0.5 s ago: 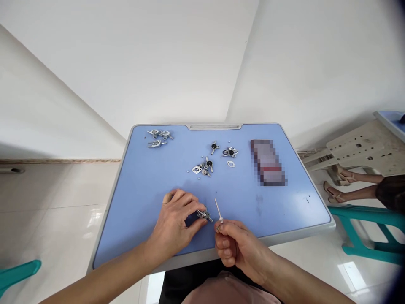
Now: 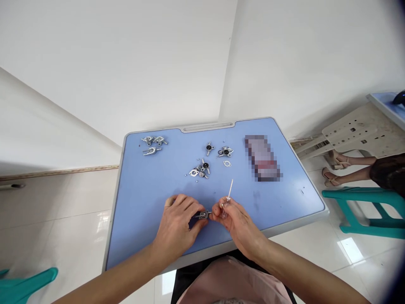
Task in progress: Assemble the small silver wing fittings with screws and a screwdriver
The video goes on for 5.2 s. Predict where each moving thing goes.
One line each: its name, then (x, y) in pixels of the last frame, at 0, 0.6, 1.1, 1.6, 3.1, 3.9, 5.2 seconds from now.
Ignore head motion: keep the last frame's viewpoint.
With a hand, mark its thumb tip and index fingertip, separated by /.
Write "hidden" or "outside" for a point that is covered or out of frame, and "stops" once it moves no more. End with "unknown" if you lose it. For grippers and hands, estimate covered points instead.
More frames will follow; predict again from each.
clear-handled screwdriver: (228, 201) (226, 195) (238, 209) (242, 215) (233, 211) (229, 207) (219, 199)
silver wing fitting with cover plate: (203, 215) (203, 212) (205, 209) (206, 209) (200, 209) (199, 203) (206, 206)
left hand: (205, 215)/(204, 214) (204, 212)/(206, 209) (205, 209)/(203, 208) (205, 209)/(206, 209) (202, 207)/(203, 208) (200, 208)/(208, 201) (202, 202)/(207, 188)
right hand: (221, 202)/(223, 210) (222, 199)/(221, 206) (234, 208)/(222, 213) (237, 213)/(222, 214) (228, 212)/(222, 220) (222, 209)/(219, 220) (215, 204)/(222, 210)

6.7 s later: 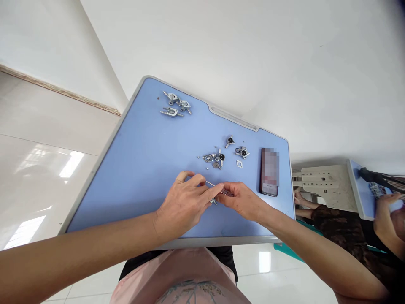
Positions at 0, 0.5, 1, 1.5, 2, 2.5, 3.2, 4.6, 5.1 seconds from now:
clear-handled screwdriver: (221, 189) (220, 189) (217, 186) (243, 207) (233, 206) (232, 204) (226, 202) stops
left hand: (210, 194)/(222, 185) (212, 195)/(219, 193) (209, 196)/(210, 197) (207, 201)/(211, 202) stops
right hand: (215, 196)/(219, 202) (216, 198)/(222, 201) (215, 196)/(221, 200) (249, 210)/(235, 202) (240, 208)/(231, 204) (246, 206)/(232, 202) (234, 205)/(228, 204) (221, 198)/(226, 202) (220, 203)/(224, 212)

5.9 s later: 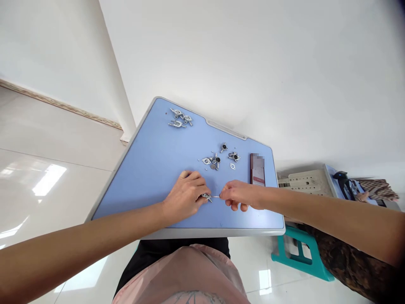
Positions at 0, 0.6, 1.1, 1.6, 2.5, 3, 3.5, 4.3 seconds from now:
clear-handled screwdriver: (225, 198) (226, 198) (226, 197) (226, 197) (225, 203) (220, 197) (221, 199) (262, 204)
silver wing fitting with cover plate: (206, 197) (206, 197) (206, 196) (207, 197) (207, 196) (207, 196) (210, 198) (212, 189)
left hand: (207, 197)/(209, 197) (206, 198)/(209, 196) (207, 197)/(211, 196) (208, 197)/(211, 196) (208, 196)/(209, 196) (208, 196)/(209, 195) (209, 195)/(209, 197) (218, 183)/(215, 187)
right hand: (222, 201)/(224, 199) (232, 201)/(226, 200) (236, 200)/(226, 199) (228, 195)/(227, 204) (223, 205)/(224, 205) (232, 202)/(222, 200) (215, 194)/(218, 205) (266, 206)/(254, 204)

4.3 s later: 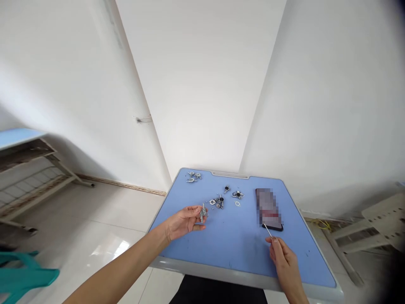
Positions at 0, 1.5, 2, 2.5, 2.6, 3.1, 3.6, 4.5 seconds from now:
clear-handled screwdriver: (272, 239) hidden (204, 206) (195, 205) (196, 206) (196, 214) (194, 233) (192, 238)
silver wing fitting with cover plate: (202, 215) (191, 201) (190, 204) (190, 205) (191, 205) (186, 207) (185, 229) (181, 228)
left hand: (203, 209)/(206, 215) (193, 200)/(195, 197) (192, 204)/(193, 200) (190, 202)/(192, 204) (191, 202)/(192, 202) (186, 208)/(190, 206) (190, 208)/(187, 228) (180, 209)/(187, 230)

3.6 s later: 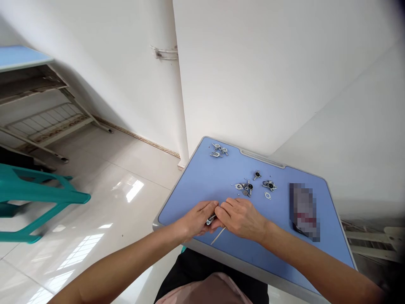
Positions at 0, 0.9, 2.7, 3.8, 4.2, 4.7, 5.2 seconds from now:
clear-handled screwdriver: (223, 230) (221, 239) (242, 161) (299, 201) (289, 203) (271, 217) (276, 216)
silver wing fitting with cover plate: (211, 220) (208, 219) hidden (236, 161) stops
left hand: (222, 199)/(215, 221) (213, 203)/(216, 225) (213, 160)/(219, 155) (236, 195)/(246, 186) (243, 195)/(248, 186) (243, 186)/(248, 188) (252, 187)/(249, 188)
right hand: (210, 219)/(221, 214) (214, 215)/(218, 222) (238, 157)/(242, 157) (289, 195)/(282, 191) (280, 200)/(273, 196) (265, 214)/(262, 210) (267, 210)/(267, 207)

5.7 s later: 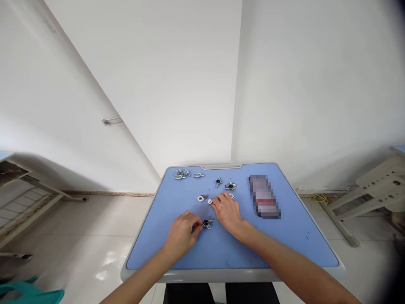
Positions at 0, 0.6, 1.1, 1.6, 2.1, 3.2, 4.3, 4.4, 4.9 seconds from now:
small round silver cap: (210, 202) (217, 198) (218, 197) (206, 197) (211, 193) (212, 221) (209, 223) stops
left hand: (199, 226)/(201, 229) (199, 197)/(202, 200) (199, 200)/(202, 197) (198, 201)/(200, 203) (203, 199)/(206, 195) (200, 220)/(205, 220) (203, 225)/(210, 227) stops
right hand: (214, 204)/(214, 205) (222, 197)/(219, 199) (220, 197)/(219, 197) (212, 196)/(208, 198) (214, 192)/(211, 193) (215, 220)/(215, 226) (213, 225)/(211, 231) (214, 226)/(212, 231) (213, 219)/(217, 231)

